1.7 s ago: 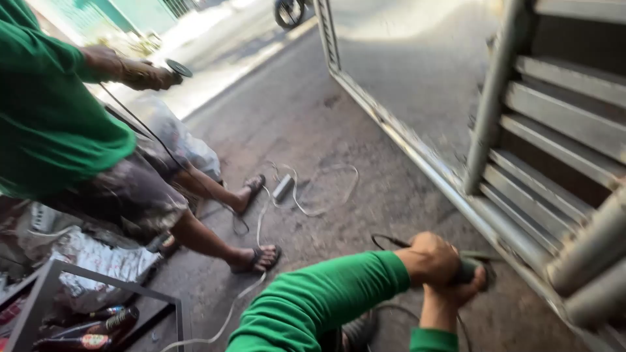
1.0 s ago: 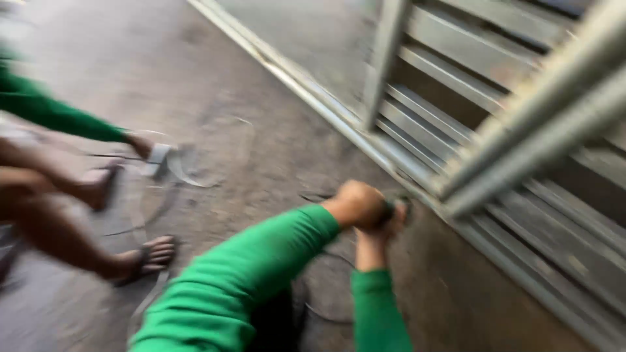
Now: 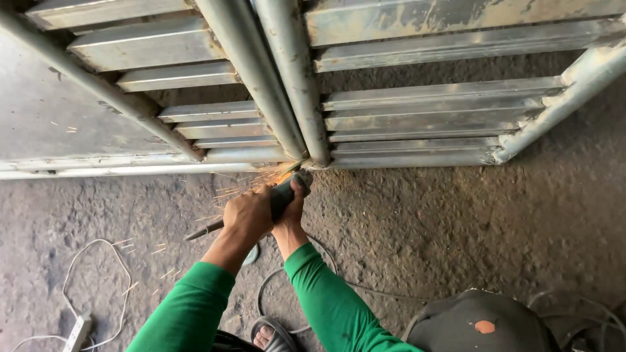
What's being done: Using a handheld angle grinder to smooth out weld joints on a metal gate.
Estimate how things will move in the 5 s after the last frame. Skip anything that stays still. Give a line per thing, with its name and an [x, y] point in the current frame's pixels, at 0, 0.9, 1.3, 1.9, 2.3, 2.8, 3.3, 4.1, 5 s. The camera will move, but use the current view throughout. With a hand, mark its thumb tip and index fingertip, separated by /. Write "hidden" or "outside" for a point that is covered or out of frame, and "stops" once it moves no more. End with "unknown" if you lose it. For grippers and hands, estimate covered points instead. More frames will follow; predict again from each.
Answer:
left hand: [264, 208]/[262, 197] [266, 221]/[262, 199] [257, 222]/[257, 200] [266, 226]/[266, 201] [257, 223]/[259, 203] [250, 227]/[250, 198] [255, 224]/[258, 198] [252, 228]/[252, 200] [258, 230]/[257, 200]

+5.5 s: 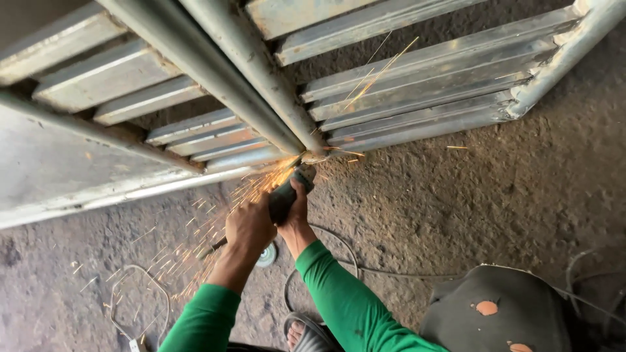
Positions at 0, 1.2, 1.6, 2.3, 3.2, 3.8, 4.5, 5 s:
teal angle grinder with yellow disc: [285, 198] [281, 189] [281, 189] [277, 206] [271, 218] [267, 189] [265, 198] [267, 196]
left hand: [271, 225]/[264, 197] [264, 221]/[260, 195] [266, 217]/[262, 194] [266, 235]/[252, 218] [179, 256]/[167, 247] [255, 204]/[249, 191] [243, 214]/[241, 198] [249, 208]/[246, 204]
right hand: [295, 176]/[283, 183] [290, 172]/[282, 179] [293, 169]/[283, 175] [289, 184]/[283, 195] [286, 199]/[280, 198] [274, 177]/[263, 178] [278, 184]/[265, 189] [279, 185]/[267, 182]

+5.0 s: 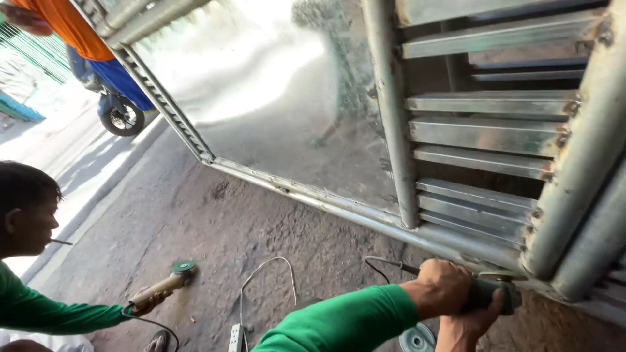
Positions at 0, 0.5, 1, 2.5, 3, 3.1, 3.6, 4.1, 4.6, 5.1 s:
teal angle grinder with yellow disc: [481, 293] [467, 289] [475, 292] [479, 304] [477, 302] [480, 299] [485, 300] [482, 298] [460, 284] [469, 290]
left hand: [461, 292]/[455, 283] [447, 284]/[434, 273] [438, 301]/[447, 272] [440, 317]/[445, 288] [439, 314]/[446, 281] [441, 312]/[447, 279] [448, 316]/[448, 286] [443, 309]/[447, 283] [424, 291]/[433, 268] [432, 306]/[437, 277]
right hand: [499, 292]/[482, 278] [486, 284]/[468, 274] [500, 289]/[479, 279] [497, 298]/[477, 287] [497, 297]/[476, 287] [499, 294]/[481, 288] [507, 290]/[489, 288] [505, 290]/[493, 292] [483, 280]/[473, 286] [489, 282]/[483, 290]

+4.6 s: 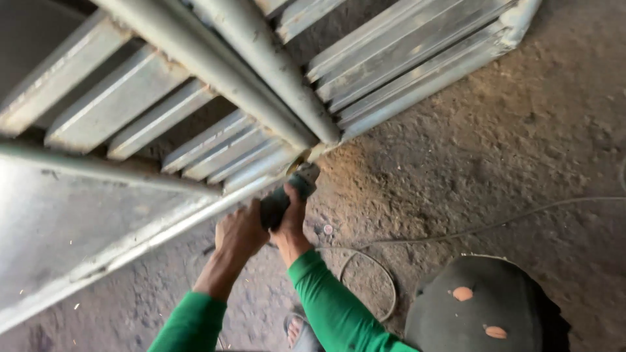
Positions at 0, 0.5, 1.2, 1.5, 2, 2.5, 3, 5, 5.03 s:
teal angle grinder with yellow disc: [280, 200] [289, 198] [292, 198] [291, 196] [283, 201] [290, 195] [293, 200] stops
left hand: [263, 233]/[255, 209] [275, 236]/[263, 213] [279, 232]/[269, 213] [277, 233]/[267, 211] [269, 241]/[257, 219] [272, 230]/[263, 208] [274, 231]/[265, 214] [282, 235]/[266, 216] [282, 235]/[267, 215]
right hand: [287, 184]/[291, 190] [291, 180]/[301, 185] [295, 180]/[304, 183] [294, 178]/[305, 182] [286, 185]/[297, 189] [296, 178]/[302, 182] [297, 185]/[296, 189] [290, 176]/[302, 181] [291, 176]/[302, 181]

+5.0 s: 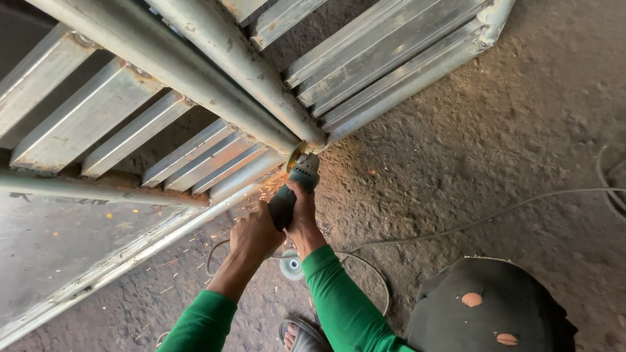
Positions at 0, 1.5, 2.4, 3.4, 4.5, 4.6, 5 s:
teal angle grinder with yellow disc: [289, 198] [283, 197] [281, 192] [282, 197] [278, 200] [272, 201] [283, 196]
left hand: [279, 233]/[263, 214] [264, 230]/[254, 212] [267, 231]/[253, 209] [267, 230]/[255, 212] [262, 240]/[250, 219] [263, 241]/[249, 222] [267, 229]/[257, 208]
right hand: [286, 174]/[298, 178] [285, 181]/[284, 184] [283, 179]/[288, 183] [287, 182]/[283, 187] [278, 184]/[287, 189] [277, 186]/[286, 190] [287, 174]/[293, 180]

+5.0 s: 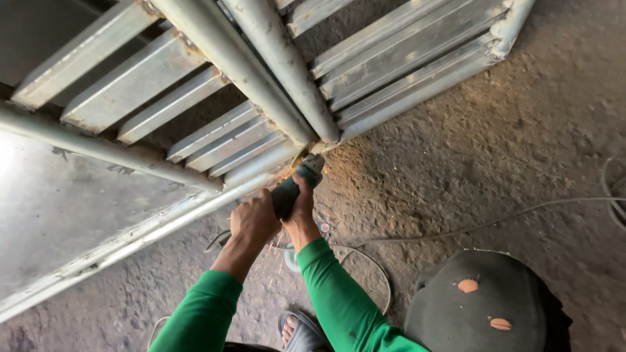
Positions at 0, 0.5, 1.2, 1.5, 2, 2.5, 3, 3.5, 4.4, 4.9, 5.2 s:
teal angle grinder with yellow disc: [291, 191] [283, 196] [285, 189] [285, 200] [303, 180] [310, 177] [306, 171] [305, 164] [319, 172] [309, 171] [296, 171]
left hand: [274, 221]/[265, 200] [272, 233]/[259, 211] [268, 230]/[259, 207] [279, 241]/[261, 224] [322, 217]/[304, 207] [334, 206]/[327, 199] [336, 203]/[331, 194] [336, 196]/[327, 186] [345, 192]/[337, 187] [339, 191]/[330, 184] [338, 195]/[325, 183]
right hand: [296, 170]/[300, 177] [288, 177]/[298, 183] [288, 178]/[295, 182] [281, 182]/[301, 187] [280, 186]/[306, 168] [291, 190]/[315, 160] [286, 188]/[307, 151] [287, 185]/[303, 150] [301, 188]/[321, 149] [294, 188]/[305, 151] [287, 191]/[295, 155]

